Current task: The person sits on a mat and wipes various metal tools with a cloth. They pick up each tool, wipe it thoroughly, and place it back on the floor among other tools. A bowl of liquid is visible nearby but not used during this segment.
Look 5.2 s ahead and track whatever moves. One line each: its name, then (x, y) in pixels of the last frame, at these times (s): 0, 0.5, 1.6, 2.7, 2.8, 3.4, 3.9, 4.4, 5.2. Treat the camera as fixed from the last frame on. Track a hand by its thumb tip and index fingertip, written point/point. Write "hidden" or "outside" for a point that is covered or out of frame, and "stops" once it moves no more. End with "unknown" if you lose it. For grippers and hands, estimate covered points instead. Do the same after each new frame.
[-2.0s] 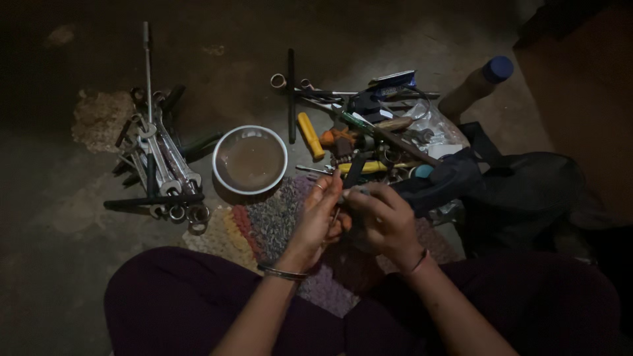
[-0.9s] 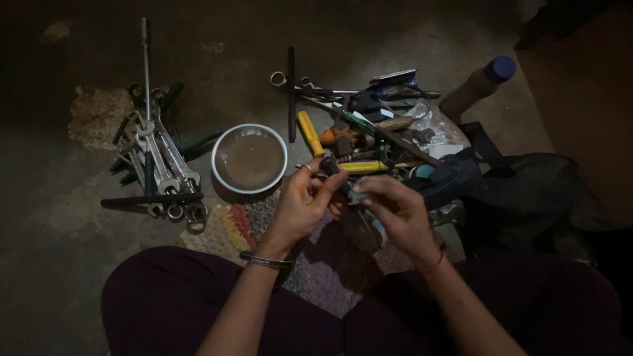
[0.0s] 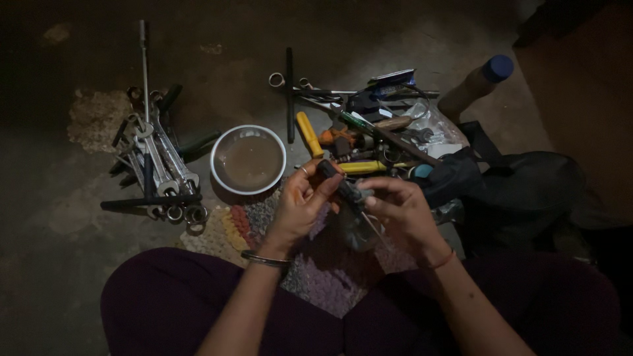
grey and blue cloth: (360, 222) (367, 215) (372, 216) (362, 223) (367, 216) (375, 205) (365, 216) (363, 210) (364, 206)
black-handled screwdriver: (353, 200) (370, 183) (354, 200) (357, 191) (354, 196) (350, 192) (353, 193) (363, 200) (366, 198)
left hand: (338, 180)/(340, 171) (350, 195)/(344, 182) (355, 201)/(354, 195) (350, 204)/(349, 194) (350, 204)/(349, 198) (350, 197)/(349, 198) (354, 197)/(351, 191) (361, 205)/(354, 194) (361, 212)/(362, 194)
right hand: (368, 202)/(361, 187) (390, 188)/(379, 172) (395, 176)/(395, 163) (376, 197)/(371, 180) (383, 175)/(381, 167) (407, 167)/(421, 154) (400, 174)/(385, 171) (377, 187)/(386, 179) (381, 184)/(394, 181)

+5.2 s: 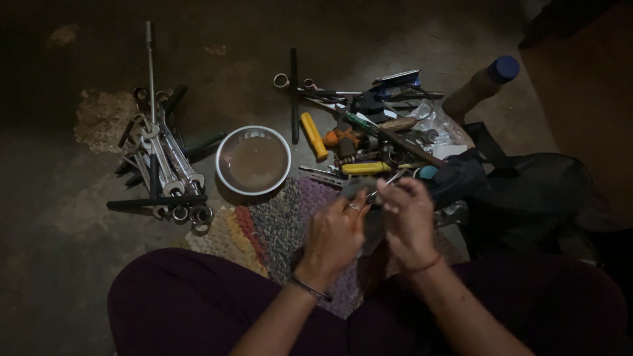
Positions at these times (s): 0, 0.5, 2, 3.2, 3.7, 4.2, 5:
grey and blue cloth: (368, 206) (378, 193) (380, 202) (368, 196) (364, 200) (363, 200) (378, 191)
left hand: (365, 211)/(366, 193) (373, 210)/(368, 188) (375, 203)/(367, 209) (378, 211)/(369, 204) (372, 210)/(366, 205) (368, 217)/(368, 203) (368, 227)/(377, 208)
right hand: (385, 183)/(398, 180) (417, 169)/(412, 162) (399, 177)/(414, 171) (392, 184)/(409, 176) (386, 190)/(399, 182) (378, 192)/(398, 180) (414, 164)/(436, 157)

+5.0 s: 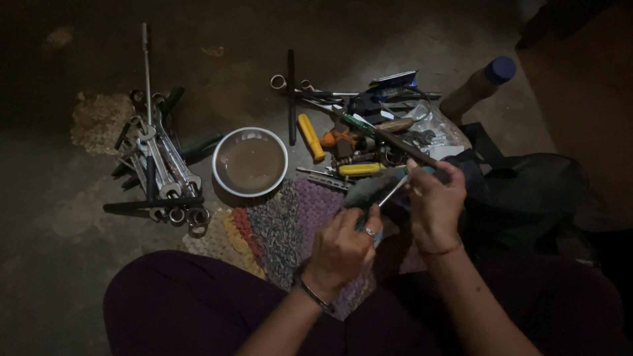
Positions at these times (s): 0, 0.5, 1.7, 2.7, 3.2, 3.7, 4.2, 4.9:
grey and blue cloth: (378, 192) (367, 201) (349, 236) (335, 243) (350, 228) (370, 227) (360, 222) (361, 217)
black-handled screwdriver: (378, 206) (370, 200) (239, 192) (156, 169) (154, 172) stops
left hand: (368, 228)/(376, 208) (359, 223)/(368, 198) (245, 182)/(252, 185) (176, 160)/(160, 165) (211, 157)/(181, 144) (367, 215)/(364, 205) (359, 182)/(355, 180) (362, 128)/(367, 123)
right hand: (414, 165)/(436, 157) (383, 182)/(404, 170) (333, 212)/(328, 195) (296, 216)/(290, 208) (345, 204)/(338, 194) (392, 215)/(385, 189) (395, 186)/(388, 185) (394, 186)/(397, 179)

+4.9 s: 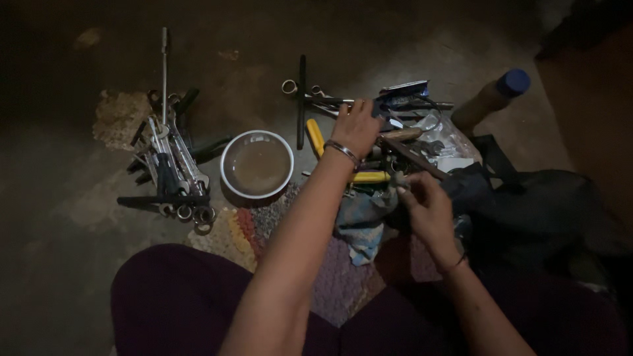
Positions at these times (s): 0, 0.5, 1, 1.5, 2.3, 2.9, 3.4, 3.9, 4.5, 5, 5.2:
grey and blue cloth: (366, 220) (370, 219) (371, 218) (378, 222) (371, 237) (379, 214) (374, 221) (380, 223) (375, 224) (384, 212) (374, 217)
thin metal screwdriver shaft with dark middle: hidden (400, 142) (352, 133) (360, 200) (356, 197) (355, 189) (365, 196) (374, 210) stops
left hand: (372, 129)/(378, 124) (384, 124)/(379, 123) (353, 84)/(349, 100) (357, 144)/(361, 160) (358, 188)/(361, 198) (346, 189)/(355, 204) (360, 213)/(360, 202) (362, 221)/(365, 205) (365, 225)/(363, 216) (371, 228)/(365, 220) (372, 224)/(361, 218)
right hand: (401, 189)/(405, 183) (403, 187)/(406, 181) (404, 183)/(406, 181) (395, 189)/(396, 185) (369, 219)/(375, 213) (405, 195)/(398, 193) (397, 206)/(386, 203) (398, 209)/(405, 189) (389, 212)/(398, 185) (413, 193)/(422, 178) (387, 204)/(388, 193)

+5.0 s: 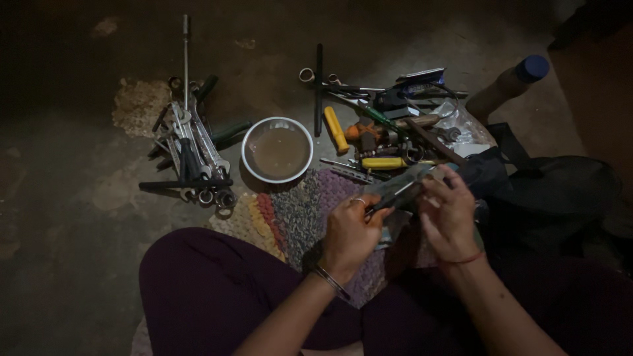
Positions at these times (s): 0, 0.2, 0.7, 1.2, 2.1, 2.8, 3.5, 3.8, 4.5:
grey and blue cloth: (398, 198) (388, 202) (388, 215) (394, 212) (399, 203) (399, 200) (403, 198) (397, 207) (397, 202)
right hand: (427, 178)/(435, 164) (401, 189)/(402, 179) (403, 192)/(395, 194) (406, 192)/(405, 187) (422, 177)/(421, 178) (427, 174)/(428, 163) (434, 171)/(434, 163) (420, 183)/(421, 184) (416, 173)/(412, 170)

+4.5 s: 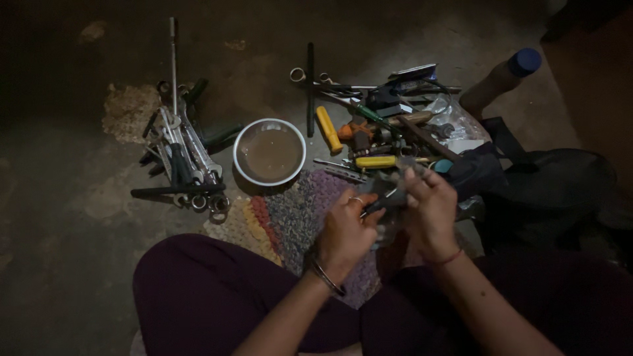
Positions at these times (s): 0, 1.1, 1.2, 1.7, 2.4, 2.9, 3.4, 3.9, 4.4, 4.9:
grey and blue cloth: (392, 200) (384, 204) (390, 203) (385, 203) (384, 203) (397, 201) (393, 203) (392, 205) (382, 209) (376, 211)
thin metal screwdriver shaft with dark middle: (376, 204) (378, 197) (379, 197) (379, 197) (379, 197) (386, 194) (385, 199) (385, 197) (356, 164) (358, 185)
left hand: (379, 212)/(374, 200) (370, 207)/(371, 193) (370, 211)/(375, 194) (370, 208)/(376, 189) (370, 206)/(375, 190) (376, 210)/(383, 196) (388, 205)/(383, 211) (376, 212)/(380, 216) (339, 163)/(343, 147) (354, 169)/(368, 173)
right hand: (410, 171)/(406, 168) (392, 182)/(386, 178) (410, 173)/(401, 170) (393, 181)/(387, 182) (393, 180)/(388, 184) (429, 165)/(418, 170) (425, 166)/(416, 170) (435, 161)/(431, 163) (397, 184)/(393, 183) (386, 189)/(377, 184)

